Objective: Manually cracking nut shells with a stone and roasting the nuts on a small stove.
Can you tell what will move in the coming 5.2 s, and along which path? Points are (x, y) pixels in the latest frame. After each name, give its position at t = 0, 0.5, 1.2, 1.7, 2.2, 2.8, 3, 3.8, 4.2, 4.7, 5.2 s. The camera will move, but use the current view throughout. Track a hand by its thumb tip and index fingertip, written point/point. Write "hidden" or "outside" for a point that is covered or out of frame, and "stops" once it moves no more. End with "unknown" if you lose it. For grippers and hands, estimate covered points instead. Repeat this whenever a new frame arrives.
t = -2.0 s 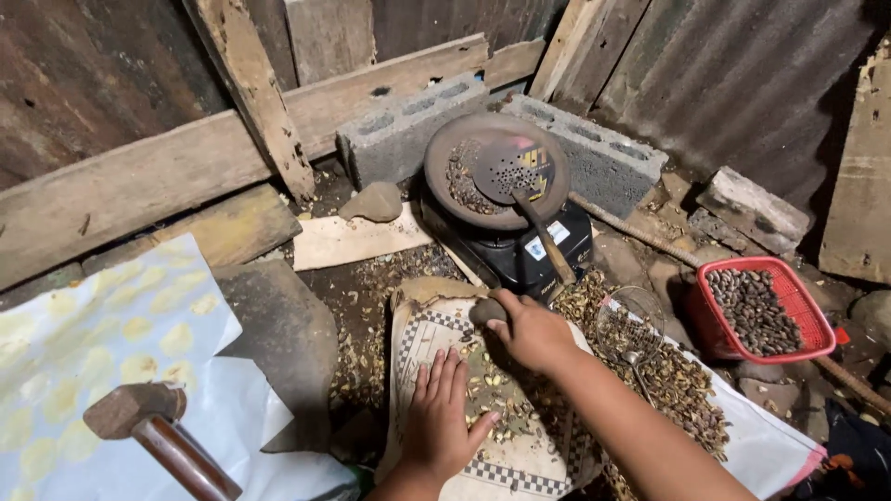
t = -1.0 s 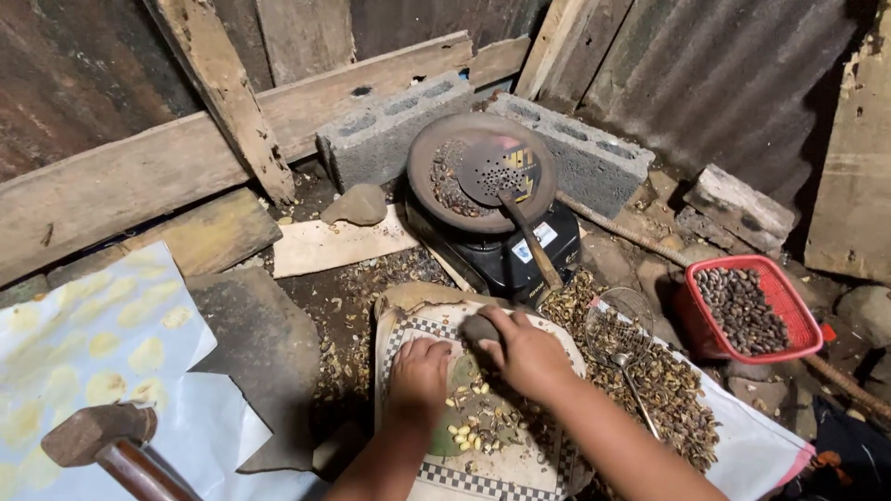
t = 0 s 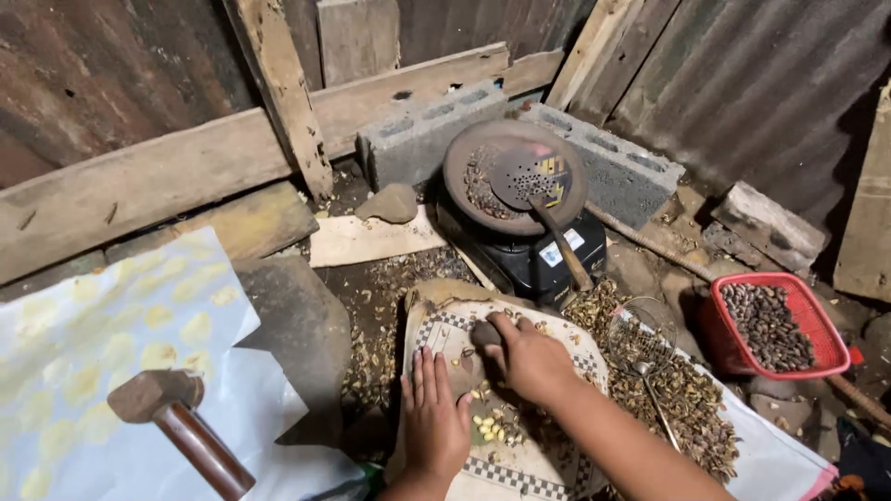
round grey stone: (484, 334) (473, 346) (551, 354) (558, 356) (558, 356) (554, 355) (556, 351) (532, 355) (526, 358) (552, 352) (552, 352)
right hand: (486, 353)/(490, 322) (471, 353)/(486, 337) (555, 377)/(544, 331) (532, 386)/(522, 370) (510, 385)/(508, 376) (552, 384)/(543, 341) (552, 367)/(555, 334) (529, 361)/(540, 341) (534, 372)/(528, 345) (531, 384)/(520, 371) (559, 403)/(559, 394)

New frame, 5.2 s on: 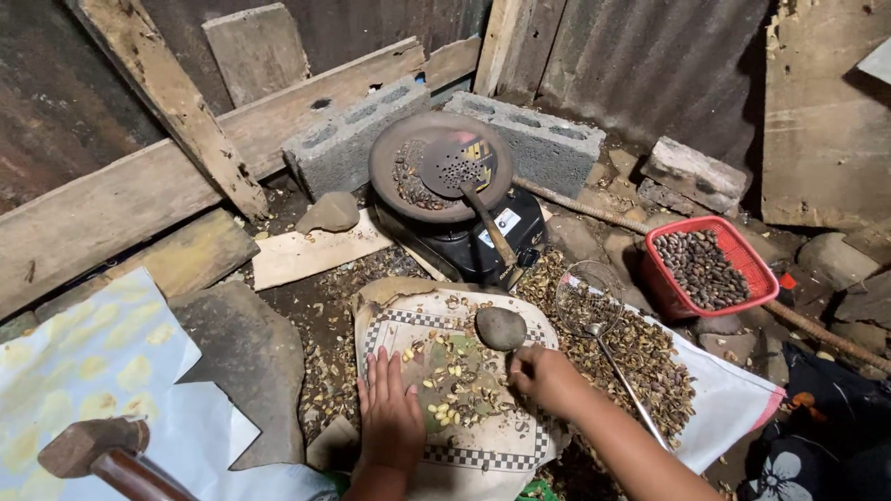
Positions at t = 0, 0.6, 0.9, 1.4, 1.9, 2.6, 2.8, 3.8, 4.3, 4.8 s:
handful of pale yellow nut kernels: (444, 413) (444, 413) (444, 413) (445, 412) (431, 413) (410, 437) (398, 432) (412, 427) hidden hidden
left hand: (411, 388)/(391, 353) (408, 386)/(391, 353) (404, 393)/(393, 360) (445, 410)/(448, 391) (422, 398)/(441, 396) (400, 410)/(421, 409) (393, 400)/(403, 417) (421, 422)/(420, 415) (415, 414)/(418, 427) (421, 416)/(424, 440)
right hand: (514, 374)/(514, 366) (513, 378)/(515, 370) (465, 391)/(465, 386) (478, 379)/(475, 374) (464, 362)/(457, 360) (474, 365)/(468, 356) (473, 366)/(470, 357) (469, 381)/(467, 382) (460, 411)/(452, 398) (463, 390)/(469, 380)

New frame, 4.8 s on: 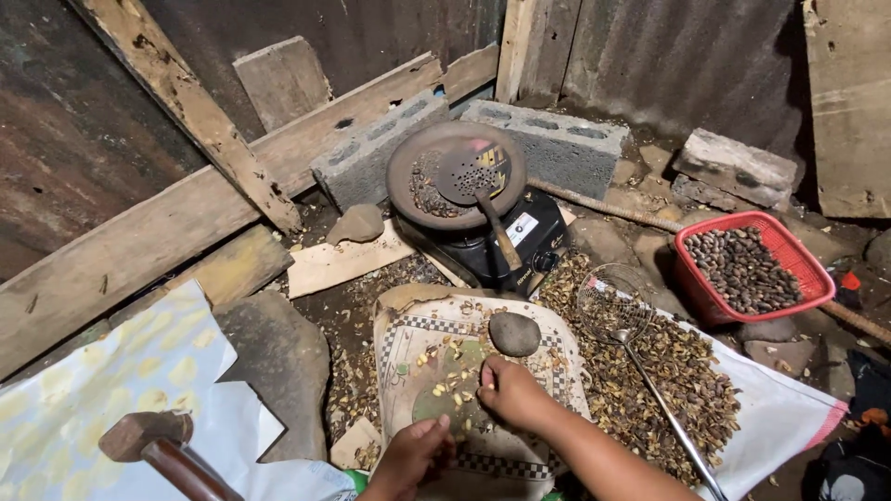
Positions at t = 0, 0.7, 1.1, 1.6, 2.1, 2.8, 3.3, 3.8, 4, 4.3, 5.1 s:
handful of pale yellow nut kernels: hidden hidden (419, 437) (416, 423) (404, 431) (409, 438) (433, 425) (400, 430) (395, 431) (408, 425) (427, 421)
left hand: (442, 417)/(445, 441) (436, 442)/(444, 430) (407, 408)/(430, 399) (407, 398)/(426, 395) (400, 403)/(401, 421) (395, 414)/(408, 411) (421, 406)/(436, 404) (393, 395)/(402, 406) (392, 392)/(410, 373) (402, 390)/(419, 375) (419, 398)/(433, 399)
right hand: (483, 393)/(489, 383) (456, 330)/(467, 333) (453, 339)/(459, 337) (459, 361)/(456, 363) (451, 384)/(445, 379) (428, 354)/(425, 352) (450, 417)/(452, 412) (477, 378)/(478, 374) (471, 365)/(465, 356) (479, 372)/(474, 357) (482, 397)/(487, 395)

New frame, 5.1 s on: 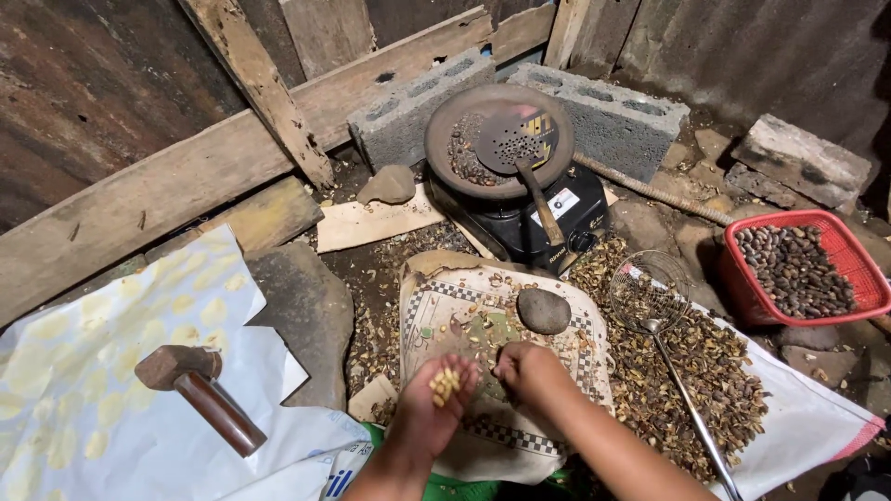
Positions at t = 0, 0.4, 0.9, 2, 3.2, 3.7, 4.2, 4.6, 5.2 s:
metal hammer with brown handle: (191, 383) (191, 383) (191, 383) (308, 390) (96, 369) (151, 381) (139, 385) (101, 379) (111, 406)
handful of pale yellow nut kernels: (444, 384) (454, 396) (242, 318) hidden outside stops
left hand: (439, 361)/(453, 363) (449, 373)/(463, 372) (293, 270)/(303, 292) (143, 422)/(132, 417) (179, 412)/(170, 407) (125, 452)/(85, 423) (110, 446)/(102, 440) (157, 420)/(148, 419) (99, 457)/(80, 445)
right hand: (501, 367)/(506, 366) (497, 377)/(496, 367) (498, 323)/(489, 309) (323, 395)/(341, 356) (156, 386)/(180, 375) (190, 398)/(221, 373) (180, 397)/(205, 373) (150, 396)/(182, 373) (157, 415)/(183, 384)

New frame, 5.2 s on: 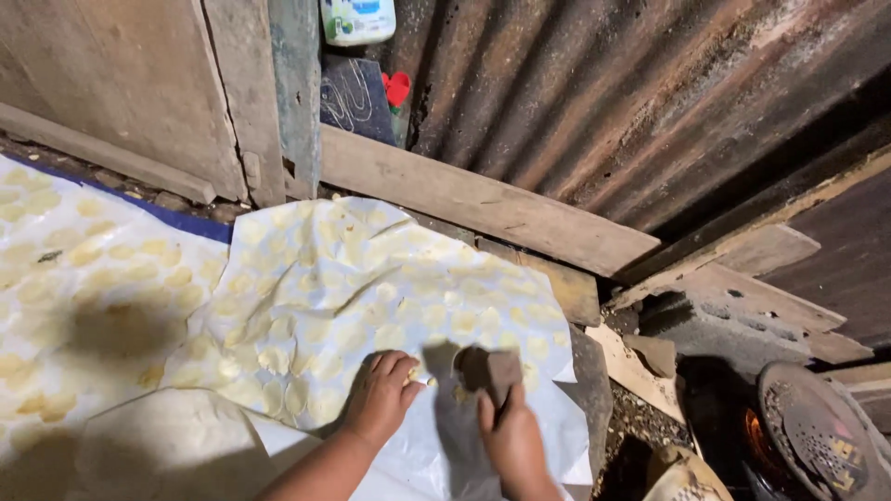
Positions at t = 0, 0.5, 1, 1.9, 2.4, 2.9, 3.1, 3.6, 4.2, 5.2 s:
metal hammer with brown handle: (494, 377) (480, 384) (457, 374) (452, 374) (458, 369) (537, 453) (535, 450) (535, 453) (537, 471) (569, 413)
left hand: (419, 385)/(417, 363) (429, 384)/(426, 376) (402, 373)/(403, 362) (404, 369)/(403, 366) (403, 384)/(400, 367) (417, 387)/(401, 385) (429, 367)/(410, 370) (354, 365)/(357, 376) (482, 376)/(490, 375) (489, 375)/(496, 366)
right hand: (479, 397)/(501, 389) (475, 405)/(499, 394) (453, 387)/(473, 382) (451, 395)/(471, 392) (449, 387)/(471, 383) (523, 477)/(559, 451) (523, 473)/(558, 449) (521, 470)/(552, 452) (526, 484)/(561, 463) (559, 424)/(585, 425)

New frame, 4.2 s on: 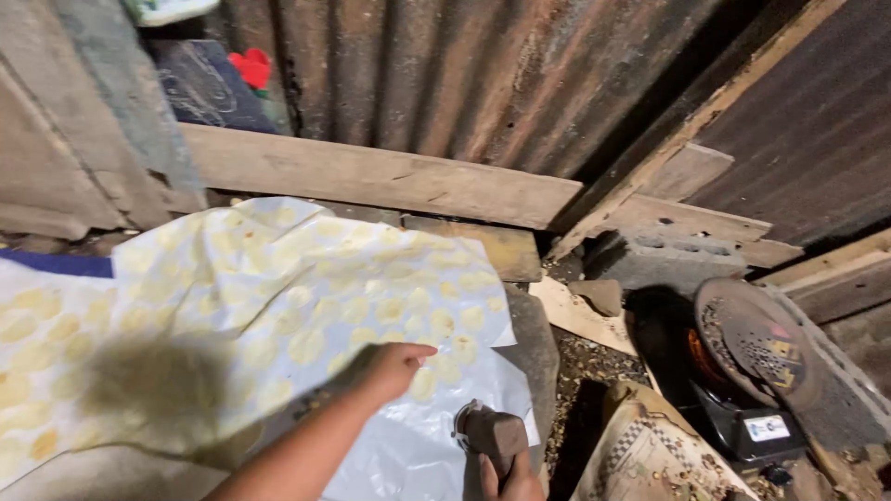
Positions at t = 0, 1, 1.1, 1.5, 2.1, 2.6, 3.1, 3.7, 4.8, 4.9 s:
metal hammer with brown handle: (497, 440) (514, 378) (506, 381) (586, 387) (501, 380) (539, 360) (509, 326) (525, 319) (523, 330) (514, 347)
left hand: (424, 359)/(434, 356) (424, 360)/(429, 348) (429, 359)/(431, 351) (473, 378)/(469, 369) (420, 365)/(426, 353) (471, 336)/(481, 319) (432, 344)/(432, 326) (401, 359)/(417, 343) (382, 372)/(378, 346) (396, 383)/(392, 351)
right hand: (488, 455)/(521, 426) (504, 391)/(533, 386) (498, 400)/(526, 388) (551, 402)/(552, 401) (492, 394)/(522, 381) (530, 374)/(548, 377) (503, 337)/(522, 337) (511, 332)/(534, 328) (505, 352)/(528, 351) (505, 364)/(528, 365)

